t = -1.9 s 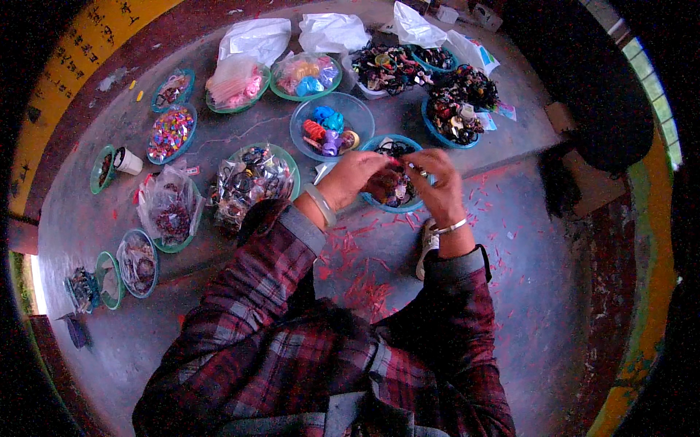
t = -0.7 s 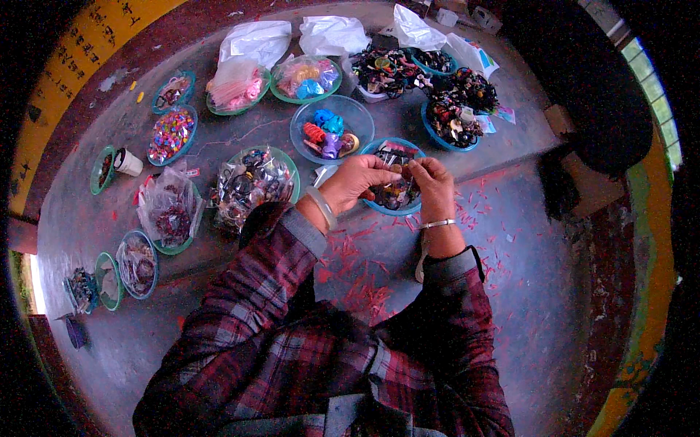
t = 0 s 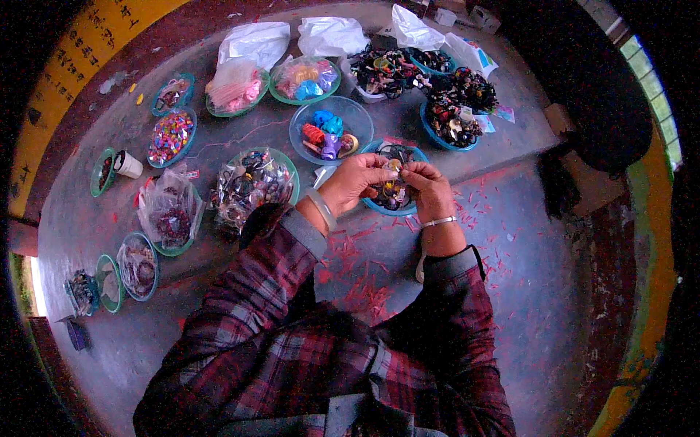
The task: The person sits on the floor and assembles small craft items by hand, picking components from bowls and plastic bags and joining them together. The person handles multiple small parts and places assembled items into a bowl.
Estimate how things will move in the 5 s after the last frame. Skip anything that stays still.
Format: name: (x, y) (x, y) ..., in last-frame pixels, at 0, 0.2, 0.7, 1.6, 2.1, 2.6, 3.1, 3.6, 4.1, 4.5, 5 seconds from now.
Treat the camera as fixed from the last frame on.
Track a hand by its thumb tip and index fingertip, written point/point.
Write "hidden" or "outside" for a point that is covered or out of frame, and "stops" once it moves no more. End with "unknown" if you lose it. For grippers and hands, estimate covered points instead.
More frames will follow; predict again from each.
small clear packet with yellow-beaded hair tie: (394, 173) (393, 174) (391, 171) (377, 167) (374, 166) (389, 178) (387, 185) (387, 186) (397, 181) (393, 182) (390, 188)
left hand: (390, 171)/(391, 167) (390, 174)/(392, 170) (386, 164)/(389, 163) (363, 143)/(370, 143) (368, 146)/(378, 147) (384, 163)/(393, 164) (391, 170)/(399, 174) (389, 175)/(397, 179) (391, 166)/(398, 166) (389, 170)/(395, 169) (389, 178)/(396, 171)
right hand: (405, 171)/(406, 167) (405, 173)/(407, 168) (402, 173)/(401, 173) (396, 177)/(393, 178) (392, 194)/(389, 190) (401, 172)/(402, 163) (399, 177)/(399, 166) (399, 177)/(406, 167) (411, 172)/(412, 164) (405, 174)/(408, 165) (397, 180)/(400, 175)

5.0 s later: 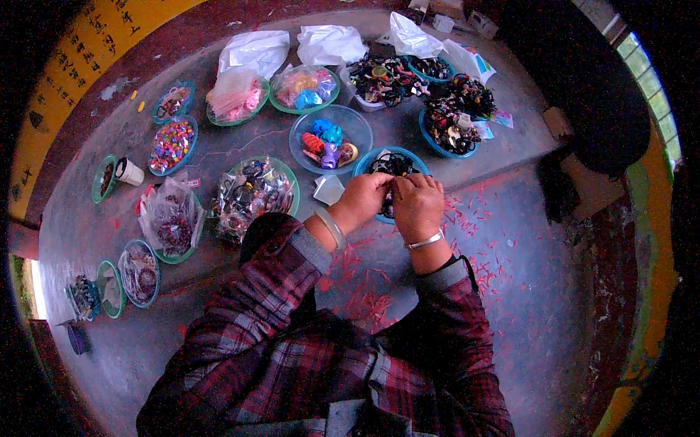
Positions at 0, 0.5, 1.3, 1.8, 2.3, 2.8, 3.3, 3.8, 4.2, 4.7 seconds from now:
left hand: (388, 186)/(395, 180) (388, 188)/(396, 183) (385, 196)/(393, 190) (390, 196)/(395, 191) (389, 190)/(394, 185) (386, 172)/(391, 176) (389, 178)/(393, 175) (390, 189)/(397, 182) (392, 184)/(396, 182) (389, 176)/(395, 179)
right hand: (396, 188)/(399, 184) (396, 190)/(401, 188) (397, 195)/(399, 191) (397, 193)/(400, 190) (398, 188)/(401, 186) (405, 181)/(407, 176) (402, 183)/(403, 175) (400, 189)/(402, 187) (401, 184)/(406, 180) (411, 178)/(410, 177)

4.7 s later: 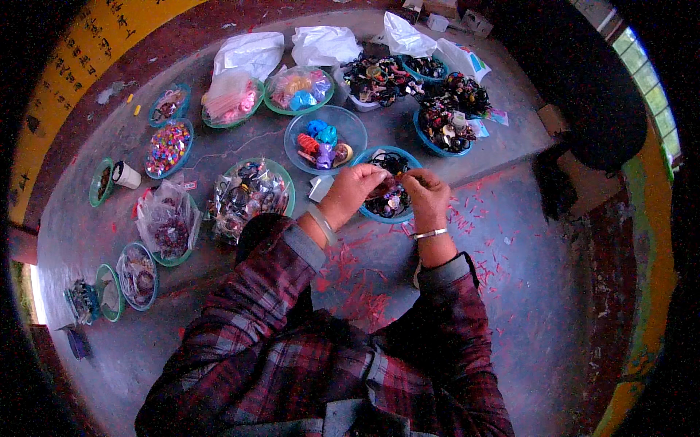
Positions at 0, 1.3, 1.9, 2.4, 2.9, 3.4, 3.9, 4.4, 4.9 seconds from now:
small clear packet with yellow-beaded hair tie: (389, 188) (370, 208) (374, 220) (377, 224) (379, 226) (380, 227) (387, 238) (391, 216) (397, 217)
left hand: (383, 175)/(389, 178) (375, 184)/(380, 186) (379, 200)/(384, 202) (381, 201)/(386, 202) (383, 204)/(389, 206) (385, 205)/(390, 208) (390, 210)/(400, 214) (368, 197)/(381, 197) (383, 201)/(392, 199)
right hand: (405, 177)/(404, 176) (479, 343)/(480, 342) (473, 363)/(474, 357) (468, 371)/(473, 364) (474, 366)/(480, 354) (496, 353)/(505, 331) (487, 294)/(483, 285) (402, 215)/(402, 209) (413, 211)/(409, 211)

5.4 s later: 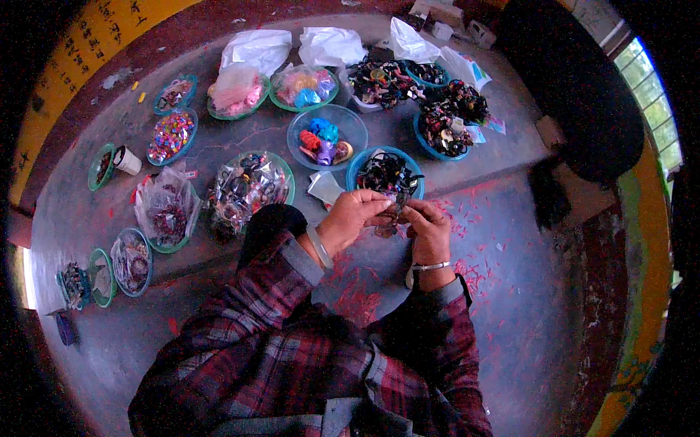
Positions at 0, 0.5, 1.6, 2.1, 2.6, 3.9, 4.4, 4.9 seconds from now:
left hand: (384, 202)/(392, 203) (383, 201)/(392, 199) (385, 201)/(390, 204) (386, 200)/(389, 202) (385, 200)/(392, 202) (391, 215)/(390, 210) (369, 185)/(375, 189) (367, 180)/(374, 183)
right hand: (408, 209)/(405, 205) (408, 213)/(405, 204) (410, 219)/(403, 210) (405, 210)/(402, 202) (408, 212)/(405, 209) (408, 222)/(411, 217) (410, 213)/(406, 205) (409, 214)/(403, 211)

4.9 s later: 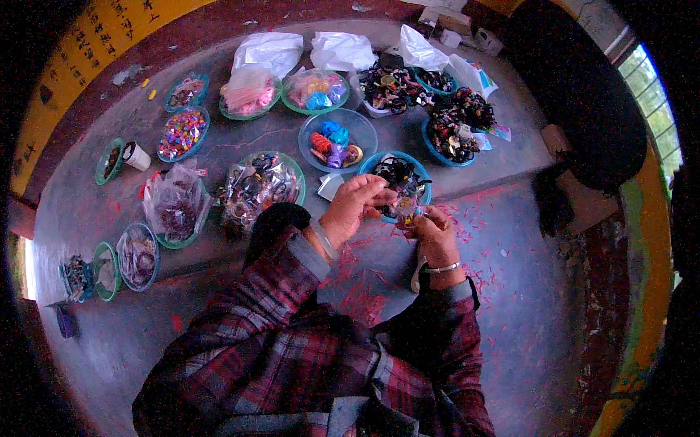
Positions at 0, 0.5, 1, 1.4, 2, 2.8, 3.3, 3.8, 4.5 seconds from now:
small clear packet with yellow-beaded hair tie: (405, 208) (402, 221) (401, 212) (409, 220) (405, 226) (401, 217) (401, 218) (393, 204) (255, 168)
left hand: (379, 182)/(385, 185) (389, 192)/(396, 200) (381, 185)/(389, 192) (399, 212)/(402, 215) (402, 219)/(404, 221) (398, 215)/(400, 212) (399, 211)/(402, 212) (383, 193)/(388, 196) (248, 159)/(248, 160)
right hand: (418, 215)/(413, 213) (417, 218)/(409, 219) (420, 214)/(414, 212) (427, 214)/(424, 210) (421, 214)/(423, 203) (409, 220)/(408, 219) (406, 222)/(404, 220) (411, 216)/(408, 214) (402, 216)/(397, 219)

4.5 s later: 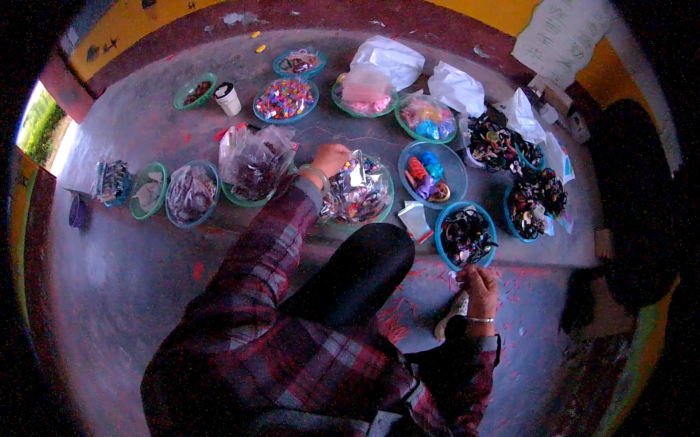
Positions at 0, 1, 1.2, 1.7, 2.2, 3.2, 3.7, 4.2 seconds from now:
left hand: (350, 155)/(348, 156) (358, 158)/(358, 158) (359, 161)/(359, 160) (361, 176)/(355, 177) (377, 163)/(370, 167) (401, 224)/(393, 230) (396, 225)/(391, 228) (401, 219)/(400, 224)
right hand: (474, 269)/(467, 270) (462, 270)/(456, 272) (461, 271)/(455, 271) (461, 271)/(455, 272) (483, 267)/(475, 270) (512, 276)/(500, 286) (507, 277)/(497, 286) (503, 276)/(494, 285)

